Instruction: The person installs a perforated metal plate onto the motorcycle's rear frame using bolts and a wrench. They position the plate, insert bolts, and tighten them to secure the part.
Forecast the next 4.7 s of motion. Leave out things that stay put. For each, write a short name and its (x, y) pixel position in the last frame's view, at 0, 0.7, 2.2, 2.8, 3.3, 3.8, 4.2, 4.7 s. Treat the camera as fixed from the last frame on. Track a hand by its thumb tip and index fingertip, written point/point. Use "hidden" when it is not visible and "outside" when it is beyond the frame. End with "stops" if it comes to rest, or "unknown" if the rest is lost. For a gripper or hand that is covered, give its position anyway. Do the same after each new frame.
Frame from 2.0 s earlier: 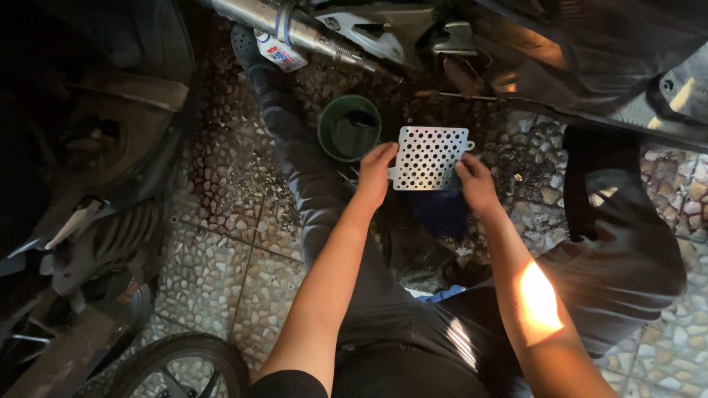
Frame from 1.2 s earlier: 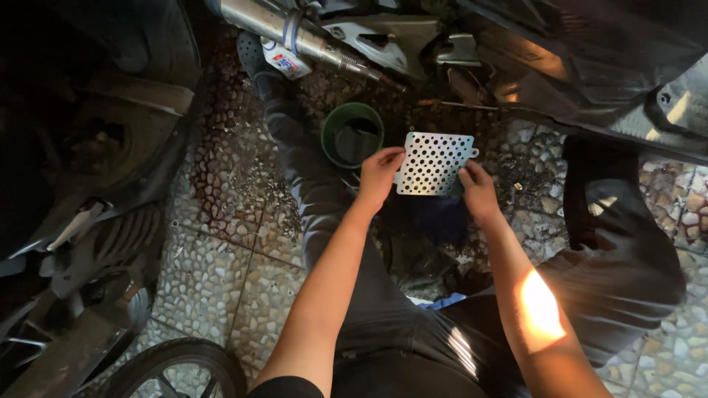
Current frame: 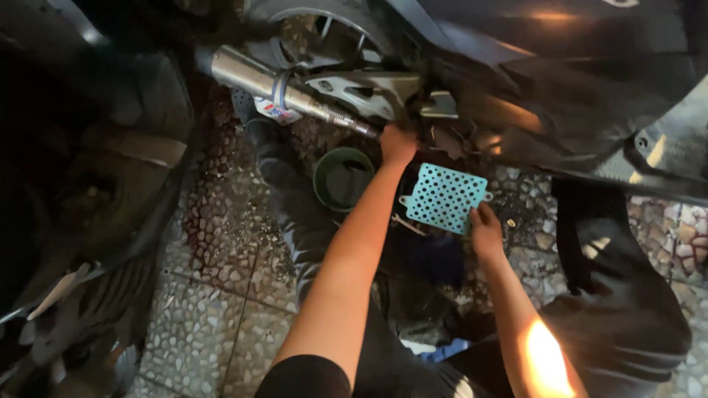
perforated teal metal plate: (446, 198) (471, 198) (468, 198) (466, 194) (466, 199) (453, 219) (448, 236) (439, 241)
left hand: (410, 129)/(404, 130) (423, 122)/(424, 114) (421, 140)/(417, 120) (419, 128)/(420, 117) (397, 203)/(400, 194) (404, 222)/(411, 216) (404, 242)/(410, 237) (394, 244)/(396, 239)
right hand: (472, 209)/(473, 201) (496, 207)/(494, 204) (493, 209)/(491, 204) (489, 207)/(486, 210) (492, 213)/(492, 211) (480, 231)/(477, 227) (475, 249)/(480, 244) (467, 253)/(475, 246)

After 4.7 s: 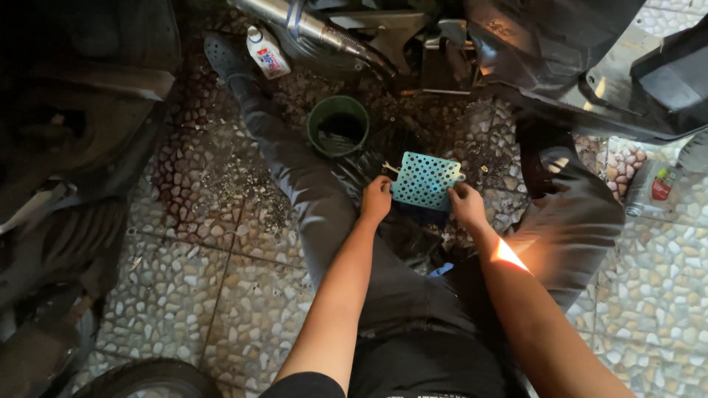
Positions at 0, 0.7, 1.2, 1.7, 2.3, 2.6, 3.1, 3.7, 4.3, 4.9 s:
perforated teal metal plate: (426, 180) (436, 173) (433, 152) (442, 158) (438, 131) (435, 139) (447, 137) (450, 93) (454, 87) (456, 86)
left hand: (389, 183)/(389, 180) (397, 168)/(398, 163) (399, 177)/(400, 174) (396, 181)/(398, 177) (387, 156)/(387, 152) (385, 156)/(386, 153) (404, 162)/(405, 157) (419, 97)/(420, 91) (423, 96)/(421, 92) (425, 99)/(422, 98)
right hand: (449, 189)/(454, 185) (457, 186)/(459, 180) (453, 150)/(458, 135) (481, 166)/(467, 146) (483, 140)/(472, 121) (486, 145)/(474, 148) (474, 145)/(473, 134) (466, 139)/(463, 131) (465, 123)/(475, 110) (464, 120)/(486, 105)

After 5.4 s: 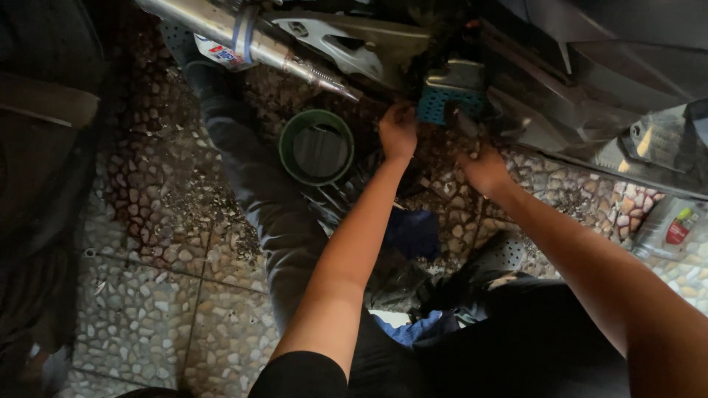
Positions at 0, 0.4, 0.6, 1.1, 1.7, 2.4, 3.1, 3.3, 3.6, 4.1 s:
perforated teal metal plate: (449, 103) (447, 104) (445, 105) (445, 102) (434, 103) (429, 102) (455, 119) stops
left hand: (411, 110)/(409, 104) (412, 112)/(407, 101) (409, 112)/(405, 103) (420, 113)/(410, 107) (442, 124)/(404, 106) (440, 138)/(441, 115) (393, 256)/(388, 228) (403, 267)/(400, 240) (394, 250)/(390, 230) (385, 257)/(381, 242)
right hand: (456, 152)/(477, 139) (451, 152)/(458, 155) (450, 148)/(471, 134) (451, 147)/(470, 135) (444, 153)/(457, 140) (441, 201)/(446, 191) (482, 277)/(476, 266) (444, 271)/(444, 255) (416, 299)/(419, 290) (396, 283)/(401, 277)

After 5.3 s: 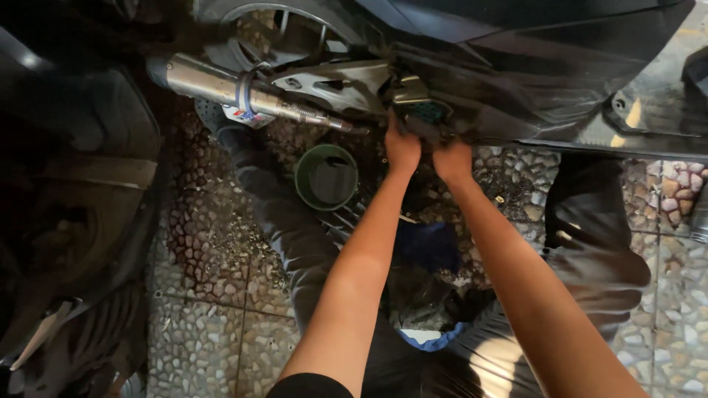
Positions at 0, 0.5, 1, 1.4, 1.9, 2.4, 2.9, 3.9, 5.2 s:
perforated teal metal plate: (423, 112) (426, 118) (423, 116) (424, 116) (429, 124) (429, 131) (425, 144) (425, 144) (432, 142)
left hand: (408, 128)/(390, 105) (392, 126)/(374, 107) (413, 135)/(394, 106) (418, 130)/(396, 106) (413, 134)/(398, 115) (406, 138)/(398, 126) (407, 250)/(405, 233) (405, 270)/(403, 261) (412, 268)/(409, 262)
right hand: (431, 133)/(447, 121) (442, 142)/(451, 130) (442, 138)/(457, 119) (439, 141)/(451, 124) (431, 154)/(444, 143) (442, 175)/(458, 148) (452, 243)/(458, 231) (453, 288)/(459, 290) (414, 170)/(421, 131)

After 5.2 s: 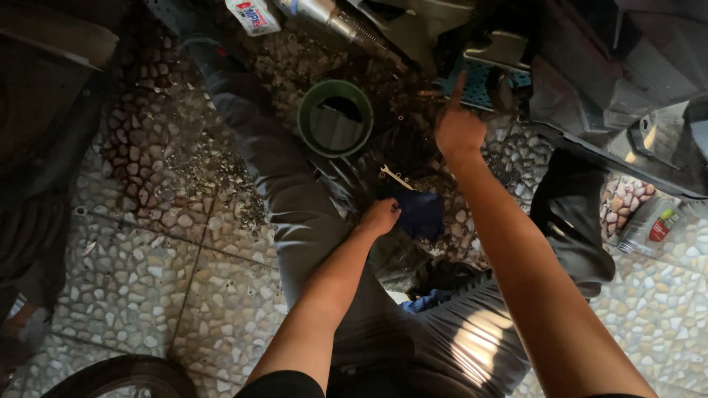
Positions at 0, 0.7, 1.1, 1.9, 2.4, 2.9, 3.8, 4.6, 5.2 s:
dark blue cloth: (418, 212) (418, 212) (418, 212) (418, 212) (418, 212) (406, 207) (403, 218) (396, 214) (397, 215)
dark oblong motorcycle part: (501, 92) (501, 92) (505, 97) (517, 99) (524, 116) (524, 116) (524, 116) (510, 126) (502, 139)
left hand: (400, 211)/(396, 205) (397, 211)/(394, 205) (397, 212)/(394, 207) (395, 213)/(391, 210) (388, 217)/(385, 213) (386, 224)/(384, 212) (403, 202)/(401, 195) (510, 111)/(490, 103) (497, 160)/(478, 163)
right hand: (443, 112)/(469, 71) (452, 119)/(472, 75) (486, 128)/(492, 101) (504, 144)/(511, 123) (454, 225)/(457, 219) (416, 232)/(421, 228) (415, 229)/(419, 220) (413, 227)/(416, 221) (411, 226)/(413, 218)

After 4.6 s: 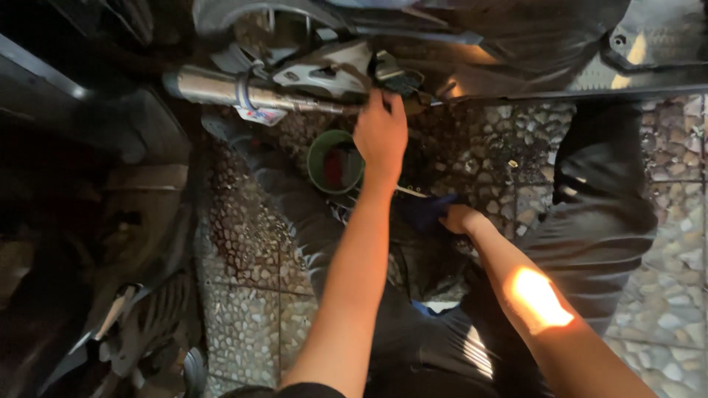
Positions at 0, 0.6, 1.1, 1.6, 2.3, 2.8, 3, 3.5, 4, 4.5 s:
small silver wrench: (410, 191) (410, 191) (410, 191) (410, 191) (410, 191) (401, 192) (402, 193) (404, 200) (454, 203) (447, 207)
dark blue cloth: (425, 211) (429, 212) (431, 210) (438, 220) (439, 236) (441, 241) (434, 239) stops
dark oblong motorcycle part: (400, 105) (418, 115) stops
left hand: (391, 93)/(381, 94) (420, 135)/(416, 143) (388, 175)/(390, 179) (389, 204)/(390, 205) (406, 204)/(405, 204) (410, 202)/(407, 202) (411, 205)/(407, 208) (410, 211)/(406, 208) (417, 213)/(415, 210) (392, 192)/(393, 196)
right hand: (438, 219)/(446, 212) (437, 219)/(442, 210) (440, 218)/(448, 210) (443, 207)/(447, 206) (422, 223)/(424, 218) (424, 229)/(427, 224) (425, 223)/(428, 220) (430, 222)/(433, 222) (445, 205)/(443, 209) (447, 207)/(451, 211)

